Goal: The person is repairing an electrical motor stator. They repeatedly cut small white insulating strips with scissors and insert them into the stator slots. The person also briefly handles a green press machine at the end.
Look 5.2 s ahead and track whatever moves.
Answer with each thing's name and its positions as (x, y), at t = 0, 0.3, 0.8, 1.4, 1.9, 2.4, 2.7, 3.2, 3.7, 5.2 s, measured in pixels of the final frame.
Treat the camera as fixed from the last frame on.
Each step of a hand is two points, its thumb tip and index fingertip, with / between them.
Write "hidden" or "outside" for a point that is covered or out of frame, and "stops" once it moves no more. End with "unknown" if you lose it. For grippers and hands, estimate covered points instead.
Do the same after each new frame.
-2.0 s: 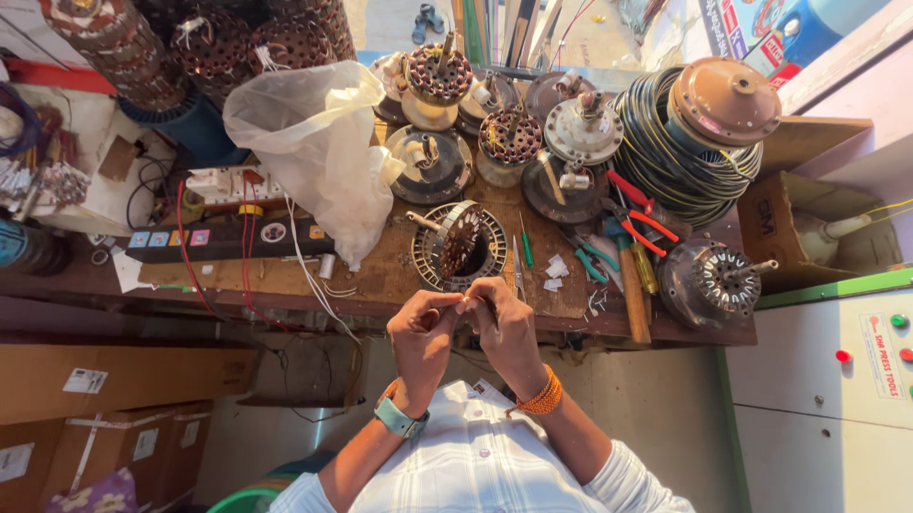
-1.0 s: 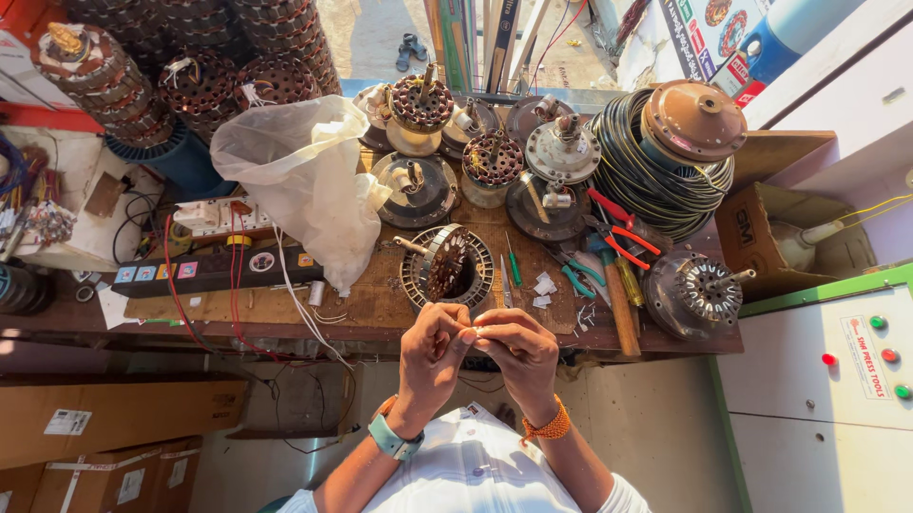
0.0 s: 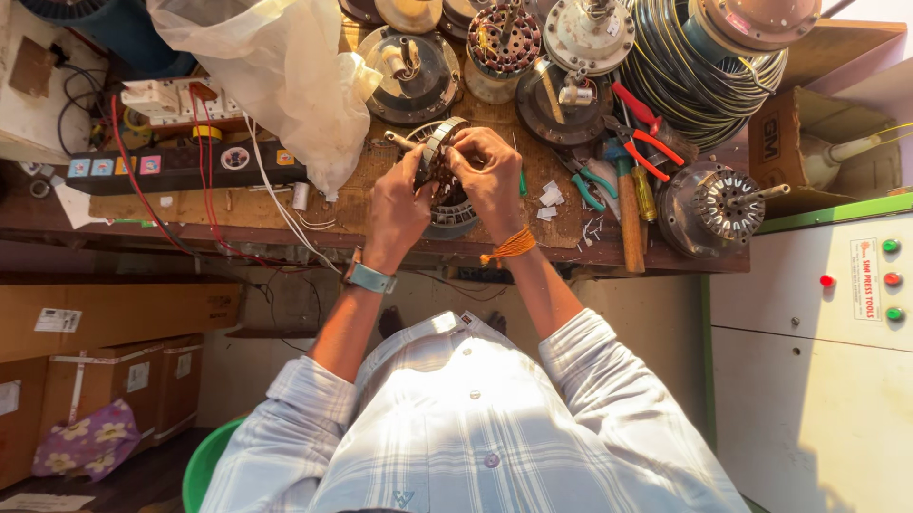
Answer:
steel scissors: (518, 195) (518, 195) (518, 195) (518, 195) (518, 195) (518, 195) (508, 209) (517, 231) (484, 244) (464, 252)
small white insulating strip: (454, 169) (448, 151) hidden hidden hidden hidden hidden hidden hidden hidden
small white insulating strip: hidden hidden (552, 214) (556, 213) (541, 232) (521, 226) (504, 244) (481, 212) (474, 205) (443, 217)
left hand: (432, 186)/(425, 144) (442, 183)/(427, 139) (446, 146)/(426, 120) (440, 151)/(422, 142) (464, 196)/(456, 196) (519, 230)/(521, 216) (499, 240)/(495, 234) (476, 210)/(471, 202) (471, 203)/(477, 183) (439, 209)/(444, 208)
right hand: (449, 149)/(454, 151) (455, 156)/(454, 148) (566, 218)/(568, 213) (550, 204)/(550, 197) (547, 231)/(546, 228) (543, 222)/(538, 228) (509, 239)/(519, 222) (503, 273)/(502, 260) (495, 328)/(453, 293) (483, 335)/(468, 316)

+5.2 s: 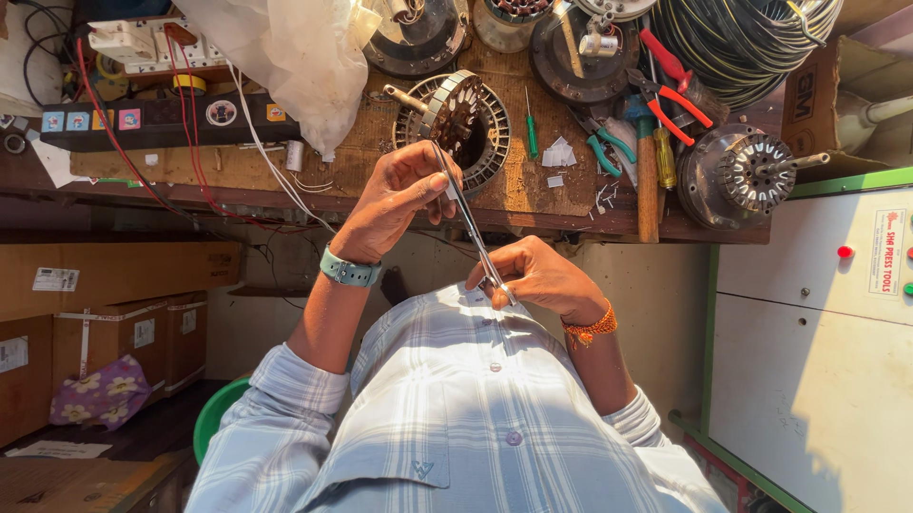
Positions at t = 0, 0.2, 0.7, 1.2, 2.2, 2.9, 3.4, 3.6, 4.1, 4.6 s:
steel scissors: (471, 228) (471, 223) (521, 180) hidden hidden hidden hidden hidden (518, 181) (518, 181)
small white insulating strip: (448, 187) (449, 184) (437, 173) (464, 179) (462, 213) (471, 170) (454, 112) hidden hidden hidden
small white insulating strip: (555, 181) (555, 181) (555, 181) (555, 181) (555, 181) (555, 181) (555, 181) (555, 181) (556, 183) (541, 194)
left hand: (444, 178)/(450, 176) (441, 170)/(440, 170) (433, 178)/(435, 157) (458, 182)/(456, 176) (462, 227)/(449, 216) (441, 168)/(439, 169) (442, 133)/(433, 95) (440, 137)/(432, 93) (445, 109)/(428, 79) (454, 104)/(430, 94)
right hand: (488, 311)/(473, 290) (487, 301)/(479, 291) (501, 196)/(522, 183) (475, 184)/(473, 170) (472, 209)/(474, 208) (475, 181)/(480, 177) (455, 111)/(464, 109) (470, 128)/(472, 121) (555, 183)/(556, 164) (529, 213)/(554, 174)

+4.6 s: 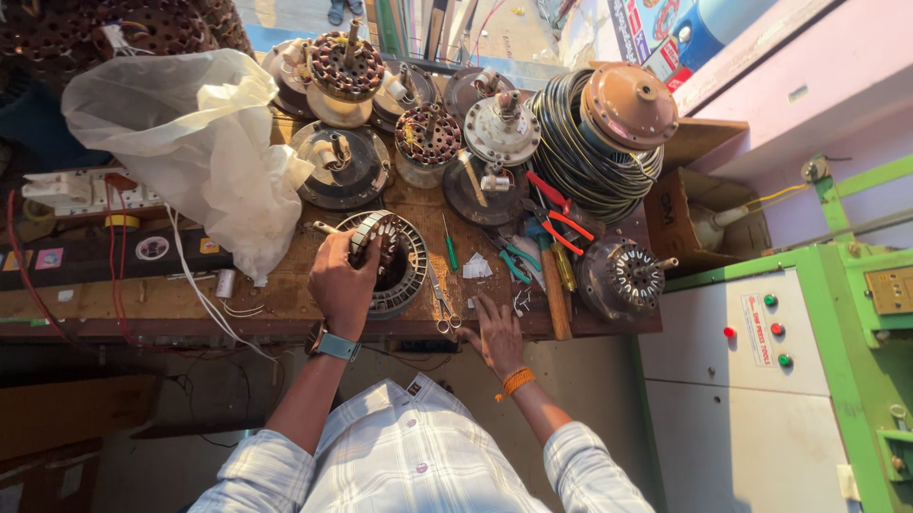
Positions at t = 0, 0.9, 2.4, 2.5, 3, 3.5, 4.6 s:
steel scissors: (442, 302) (442, 302) (444, 333) (442, 335) (398, 353) (389, 345) (370, 356)
small white insulating strip: (461, 308) (428, 333) (408, 324) (410, 327) (386, 311) (373, 309) (343, 324)
left hand: (376, 238)/(354, 230) (433, 346)/(435, 326) (406, 312)/(410, 309) (404, 319)/(409, 314) (382, 302)/(384, 272) (370, 300)/(378, 295) (336, 306)/(341, 302)
right hand: (454, 326)/(473, 289) (433, 339)/(435, 332) (440, 343)/(462, 299) (437, 356)/(437, 333) (420, 447)/(371, 411) (404, 442)/(369, 401) (400, 445)/(383, 430)

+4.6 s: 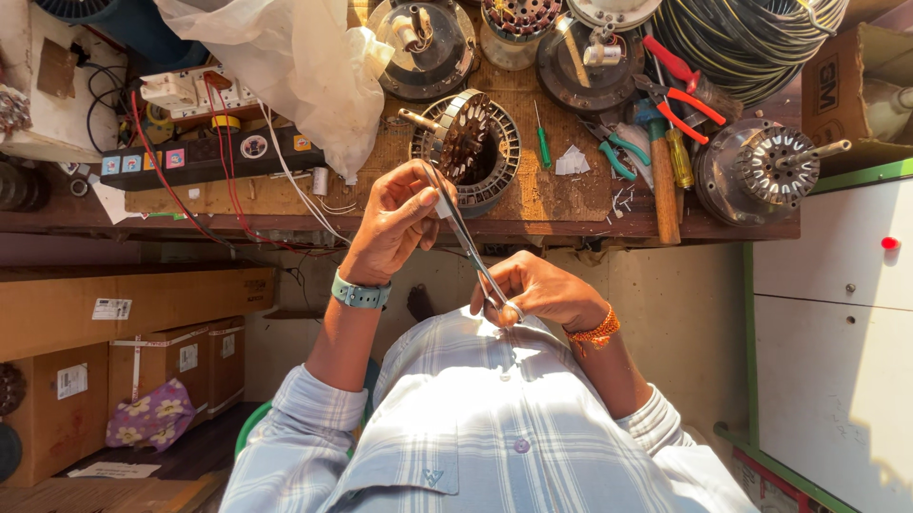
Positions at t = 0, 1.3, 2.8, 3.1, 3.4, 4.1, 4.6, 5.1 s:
steel scissors: (468, 242) (528, 197) (534, 169) stops
small white insulating strip: (442, 205) (432, 205) (480, 200) (481, 199) (484, 196) (489, 184) (486, 206) (482, 229)
left hand: (433, 190)/(438, 186) (427, 207)/(424, 193) (474, 205)/(471, 199) (476, 204)/(471, 200) (479, 200)/(477, 196) (481, 195)/(486, 180) (493, 232)/(497, 219) (478, 238)/(468, 240)
right hand: (500, 328)/(481, 315) (518, 202)/(533, 195) (488, 197)/(491, 183) (490, 197)/(492, 189) (493, 191)/(496, 178) (507, 187)/(498, 179) (510, 212)/(507, 214) (483, 239)/(487, 224)

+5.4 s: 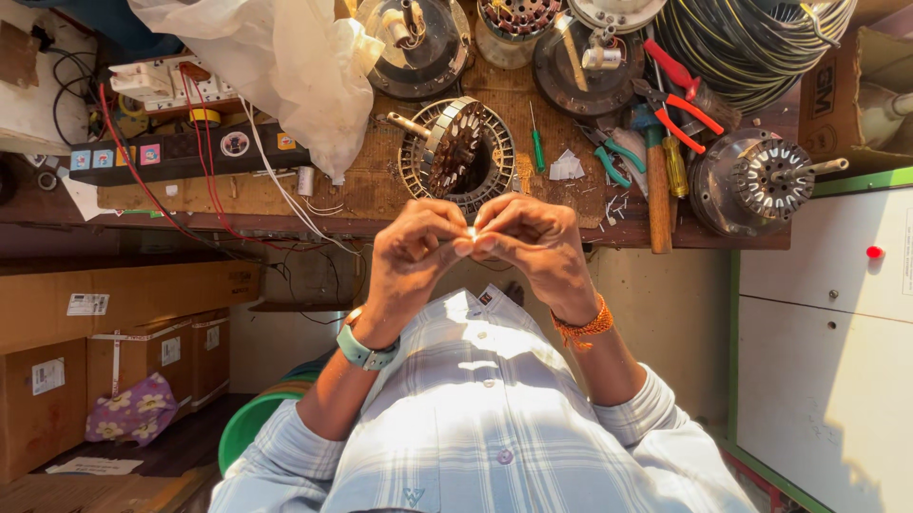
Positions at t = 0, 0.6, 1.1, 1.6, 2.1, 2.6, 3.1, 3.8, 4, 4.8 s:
steel scissors: (515, 182) (515, 182) (515, 182) (515, 182) (515, 182) (515, 182) (515, 182) (528, 226) (529, 239) (503, 290)
small white insulating strip: (472, 234) (453, 140) hidden hidden hidden hidden hidden hidden hidden hidden
small white insulating strip: hidden hidden hidden (558, 173) (552, 189) (538, 234) (498, 241) (474, 266) (476, 241) (460, 204)
left hand: (468, 246)/(464, 237) (437, 165)/(430, 126) (453, 166)/(429, 121) (459, 139)/(437, 113) (462, 130)/(438, 123) (459, 207)/(455, 194) (492, 237)/(508, 220) (472, 261)/(468, 251) (473, 236)/(468, 224) (456, 201)/(466, 186)
right hand: (481, 242)/(484, 236) (461, 145)/(466, 144) (519, 163)/(513, 152) (549, 175)/(558, 152) (551, 180)/(552, 174) (545, 231)/(561, 223) (519, 230)/(530, 202) (526, 252)/(546, 211) (510, 259)/(514, 230) (500, 340)/(438, 303)

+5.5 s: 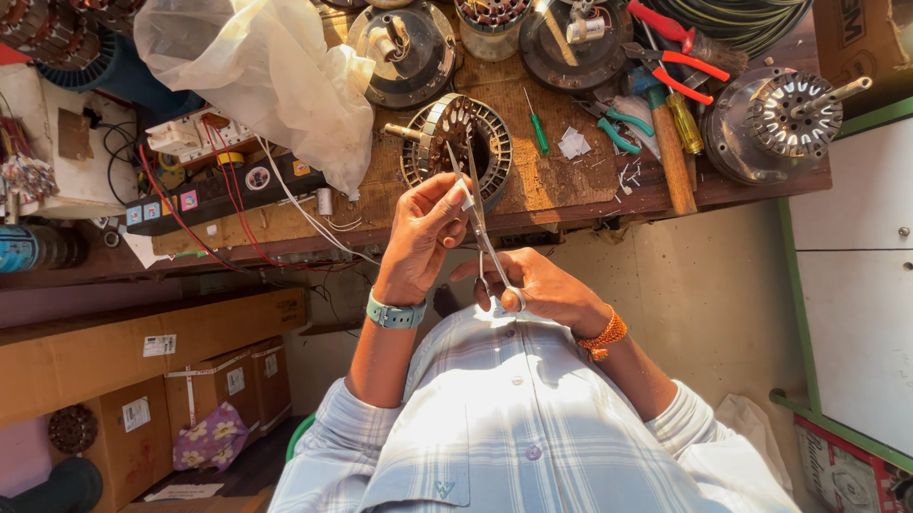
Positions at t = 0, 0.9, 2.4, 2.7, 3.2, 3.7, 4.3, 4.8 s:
steel scissors: (481, 232) (474, 235) (470, 249) (472, 249) (547, 193) (538, 181) hidden hidden
small white insulating strip: (465, 197) (454, 196) (441, 217) (443, 217) (435, 217) (431, 222) (469, 190) (483, 192)
left hand: (462, 192)/(472, 187) (450, 189)/(456, 190) (434, 210)/(439, 205) (435, 210)/(440, 207) (430, 218)/(427, 201) (425, 232)/(425, 224) (467, 193)/(462, 193) (479, 202)/(478, 191)
right hand: (506, 304)/(457, 281) (483, 310)/(461, 288) (499, 330)/(489, 312) (502, 330)/(495, 312) (531, 217)/(545, 191) (533, 167)/(543, 151) (478, 191)/(477, 179) (492, 191)/(491, 185)

